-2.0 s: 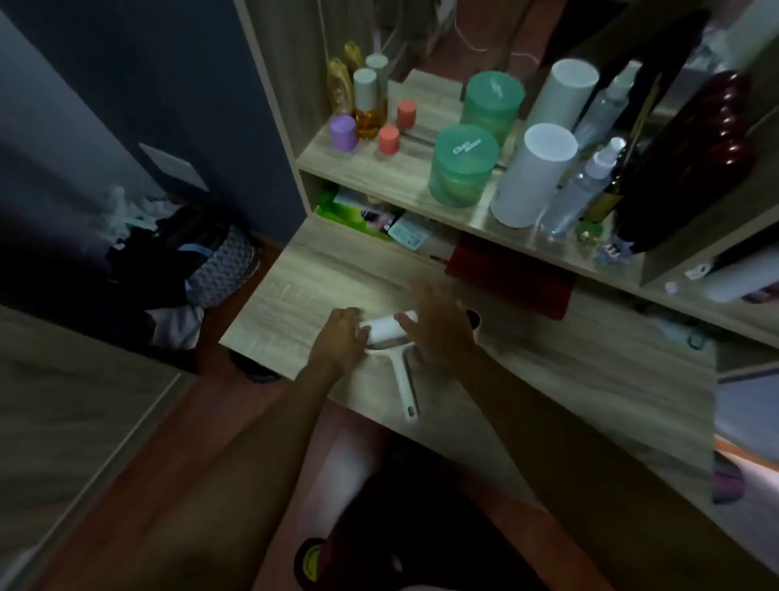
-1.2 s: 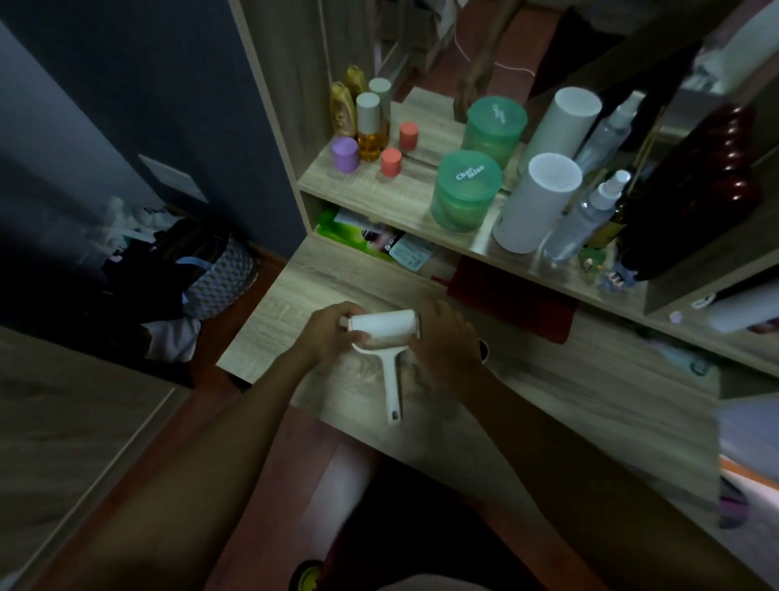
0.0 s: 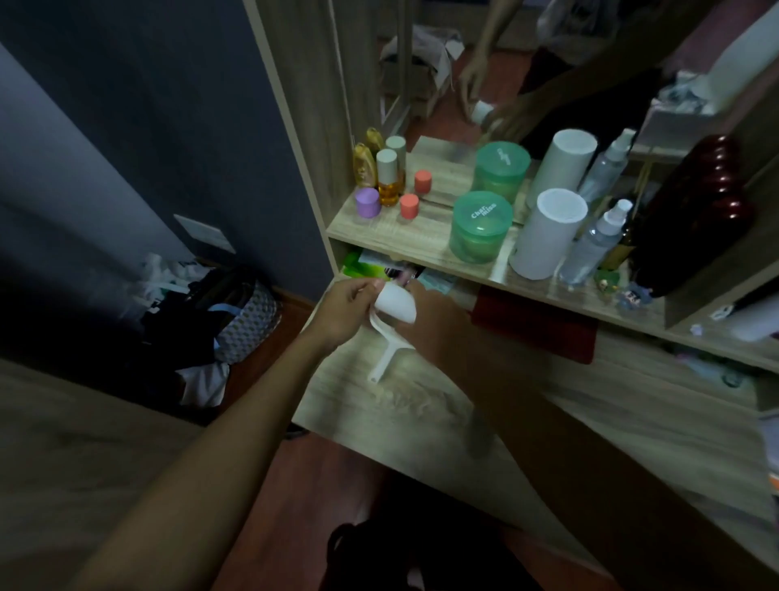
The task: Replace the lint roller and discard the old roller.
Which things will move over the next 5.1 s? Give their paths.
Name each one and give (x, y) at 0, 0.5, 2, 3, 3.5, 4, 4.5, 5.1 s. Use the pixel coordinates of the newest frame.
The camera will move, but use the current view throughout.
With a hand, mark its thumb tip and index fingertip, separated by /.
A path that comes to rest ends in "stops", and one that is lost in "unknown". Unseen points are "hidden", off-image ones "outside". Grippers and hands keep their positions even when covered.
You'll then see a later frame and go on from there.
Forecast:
white lint roll: (397, 302) (394, 243) (391, 248) (440, 291) (394, 297) (383, 306) (372, 313) (303, 303)
white lint roller handle: (391, 347) (357, 346) (405, 368) stops
white roller end cap: hidden hidden hidden hidden hidden (416, 311) (431, 361) (438, 355)
left hand: (377, 283)/(388, 283) (337, 282)/(344, 288) (365, 278)/(400, 279) (332, 369)/(330, 366) (348, 285)/(356, 280) (362, 303)/(367, 290) (357, 308)/(363, 296) (292, 319)/(287, 291)
right hand: (390, 323)/(406, 283) (376, 268)/(398, 255) (352, 245)/(378, 237) (425, 278)/(439, 278) (376, 283)/(389, 283) (414, 295)/(395, 308) (434, 350)/(433, 360) (355, 322)/(369, 308)

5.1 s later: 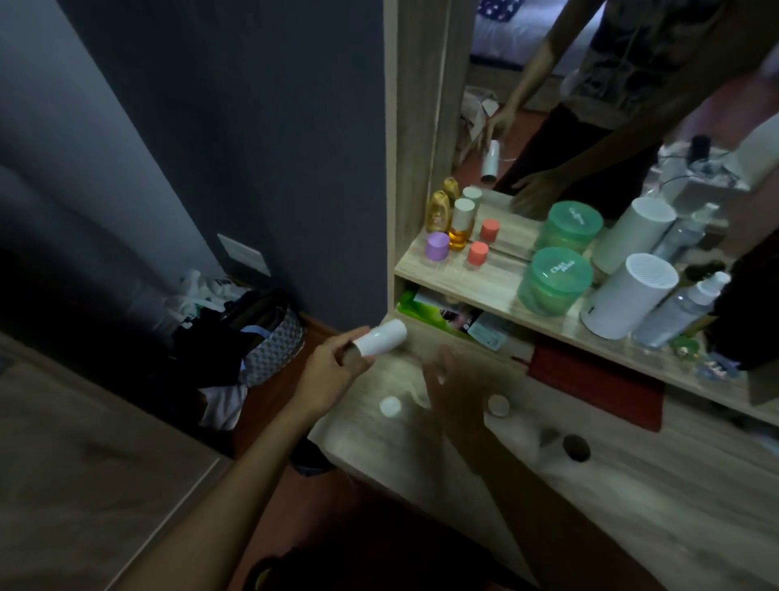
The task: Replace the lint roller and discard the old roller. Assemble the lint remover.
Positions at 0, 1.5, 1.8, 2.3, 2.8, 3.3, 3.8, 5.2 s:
white lint roll: (379, 340) (303, 428) (316, 434) (316, 434) (316, 434) hidden hidden hidden
white lint roll: (565, 455) (565, 455) (565, 455) (565, 455) (565, 455) hidden hidden (451, 333)
left hand: (374, 357)/(369, 327) (294, 433)/(300, 421) (291, 443)/(304, 419) (252, 397)/(259, 376) (251, 299)/(241, 248) (424, 363)/(426, 312) (404, 418)/(397, 393) (413, 295)/(443, 315)
right hand: (426, 364)/(438, 351) (295, 454)/(324, 440) (300, 455)/(326, 450) (263, 414)/(295, 398) (266, 324)/(282, 276) (520, 397)/(556, 360) (557, 432)/(556, 426) (449, 333)/(454, 322)

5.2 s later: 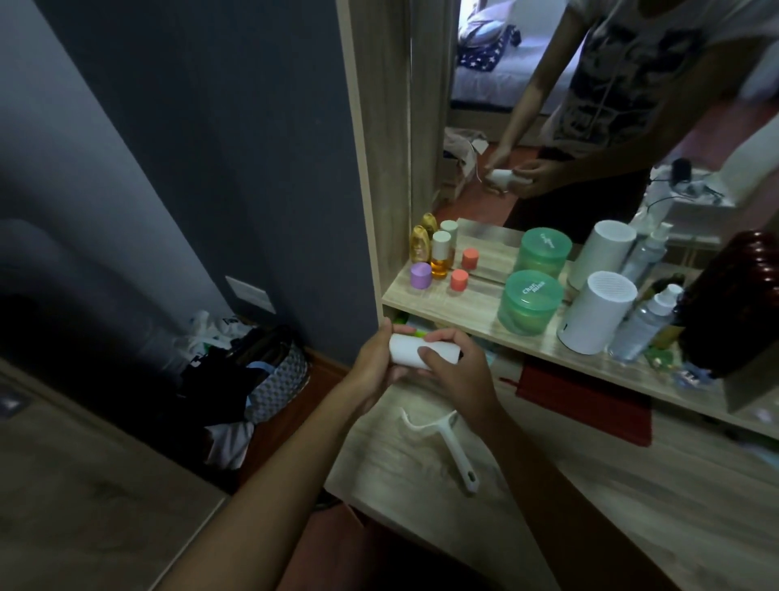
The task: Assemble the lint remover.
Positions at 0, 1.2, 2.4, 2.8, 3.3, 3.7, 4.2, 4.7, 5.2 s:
white lint roll: (424, 352) (403, 364) (405, 337) (416, 352) (386, 333) (368, 316) (370, 294) (368, 293) (362, 298)
white lint roller handle: (452, 439) (452, 439) (452, 439) (452, 439) (454, 448) (437, 349) (437, 327) (430, 322) (422, 318)
white roller end cap: hidden (462, 376) (429, 316) hidden hidden hidden hidden hidden hidden
left hand: (389, 319)/(417, 336) (381, 337)/(384, 350) (376, 315)/(392, 338) (427, 336)/(427, 309) (385, 311)/(401, 305) (369, 295)/(384, 293) (387, 281)/(404, 284) (379, 272)/(391, 268) (372, 280)/(389, 281)
right hand: (421, 352)/(425, 342) (458, 378)/(458, 356) (429, 320)/(428, 317) (432, 327)/(432, 325) (423, 406)/(445, 401) (432, 331)/(438, 335) (435, 292)/(446, 292) (431, 288)/(446, 278) (428, 290)/(437, 278)

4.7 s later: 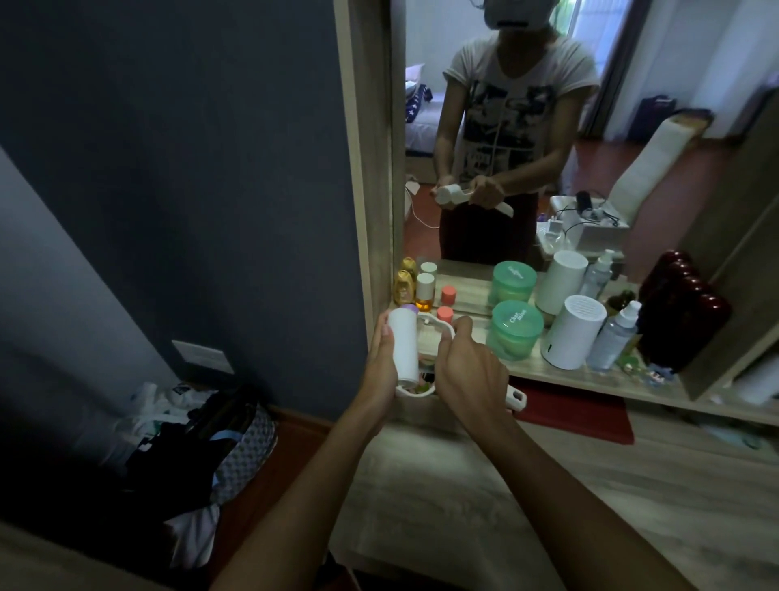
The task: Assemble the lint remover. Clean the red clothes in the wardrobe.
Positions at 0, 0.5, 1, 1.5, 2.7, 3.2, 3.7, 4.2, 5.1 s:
white lint roll: (404, 345) (400, 352) (406, 356) (423, 349) (291, 290) outside outside outside outside
white lint roller handle: (450, 363) (445, 360) (441, 381) (450, 372) (327, 318) outside outside outside outside
left hand: (391, 321)/(396, 315) (385, 329)/(401, 328) (397, 333)/(397, 321) (417, 326)/(418, 305) (249, 261)/(222, 231) outside outside outside outside
right hand: (449, 331)/(458, 319) (446, 333)/(450, 321) (423, 328)/(419, 313) (437, 301)/(430, 313) (322, 334)/(328, 339) outside/(15, 407) outside outside outside

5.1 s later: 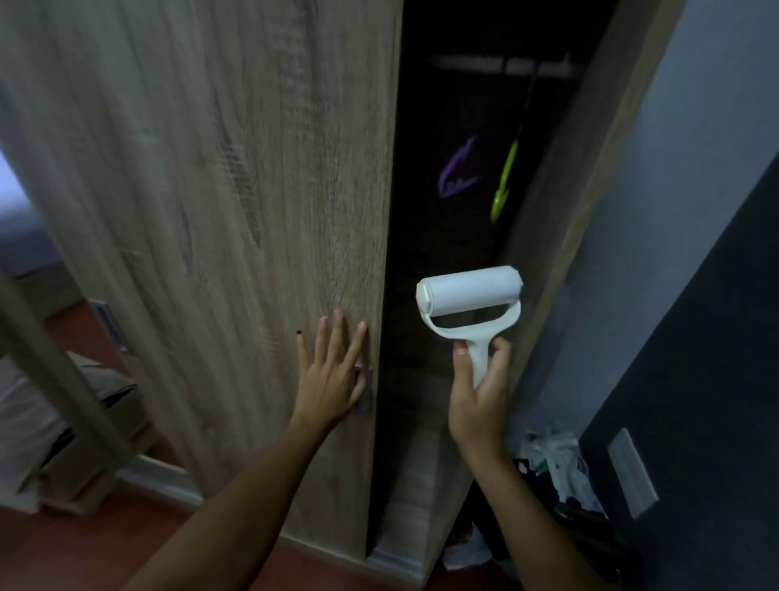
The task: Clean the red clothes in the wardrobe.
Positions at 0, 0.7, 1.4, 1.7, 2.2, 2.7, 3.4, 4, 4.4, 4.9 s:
white lint roll: (470, 290) (332, 223) (319, 211) (318, 210) (348, 196) (343, 153) (276, 173) (253, 187) (278, 179) (261, 248)
white lint roller handle: (478, 347) (344, 269) (329, 255) (327, 255) (358, 238) (353, 196) (290, 215) (267, 227) (289, 219) (277, 278)
wooden sliding wardrobe door: (231, 268) (89, 202) outside outside outside (12, 56) stops
red polo shirt: hidden (340, 284) (340, 284) (340, 284) (340, 284) (306, 273) (264, 265) (255, 251) (263, 254) (280, 246)
left hand: (367, 373)/(354, 321) (273, 269)/(231, 215) (194, 247)/(148, 201) (176, 246)/(127, 198) (186, 238)/(138, 192) (239, 241)/(243, 244) (157, 186)/(130, 203) (147, 186)/(119, 201) (134, 208)/(140, 175) (136, 223)/(146, 189)
right hand: (461, 345)/(470, 339) (330, 270)/(330, 275) (316, 255)/(320, 261) (313, 254)/(318, 260) (346, 236)/(345, 244) (346, 194)/(343, 205) (280, 214)/(285, 217) (259, 227)/(265, 229) (281, 218)/(282, 223) (269, 278)/(271, 282)

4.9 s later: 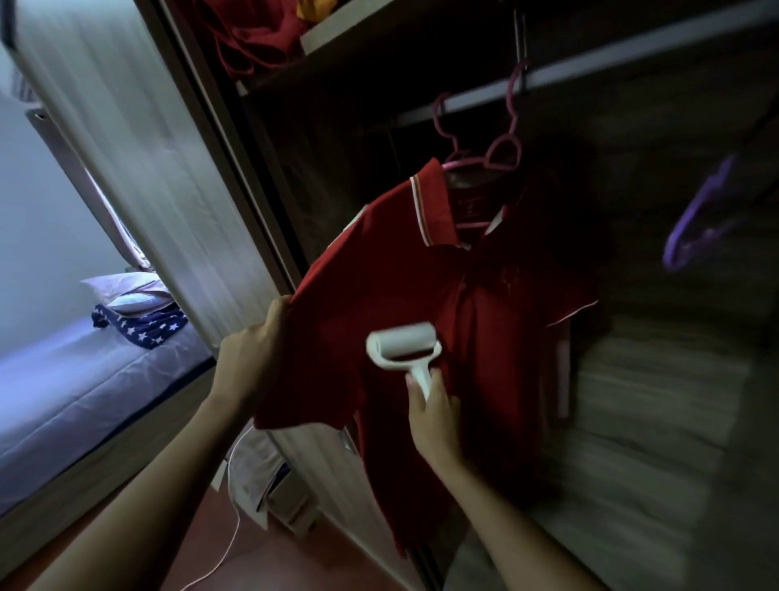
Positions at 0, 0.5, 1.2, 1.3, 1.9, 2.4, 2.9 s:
white lint roll: (403, 340) (405, 385) (392, 426) (396, 464) (445, 307) (491, 285) (542, 224)
white lint roller handle: (421, 374) (418, 414) (409, 450) (414, 477) (465, 344) (505, 323) (545, 264)
red polo shirt: (426, 329) (427, 332) (428, 330) (425, 333) (424, 351) (432, 342) (435, 343)
left hand: (282, 337)/(285, 307) (294, 345)/(285, 311) (277, 304)/(274, 291) (276, 313)/(270, 291) (292, 333)/(310, 296) (325, 372)/(319, 289) (364, 314)/(314, 285)
right hand: (412, 377)/(416, 377) (415, 430)/(427, 409) (404, 461)/(411, 439) (411, 480)/(412, 456) (462, 360)/(474, 339) (497, 336)/(510, 317) (533, 269)/(548, 259)

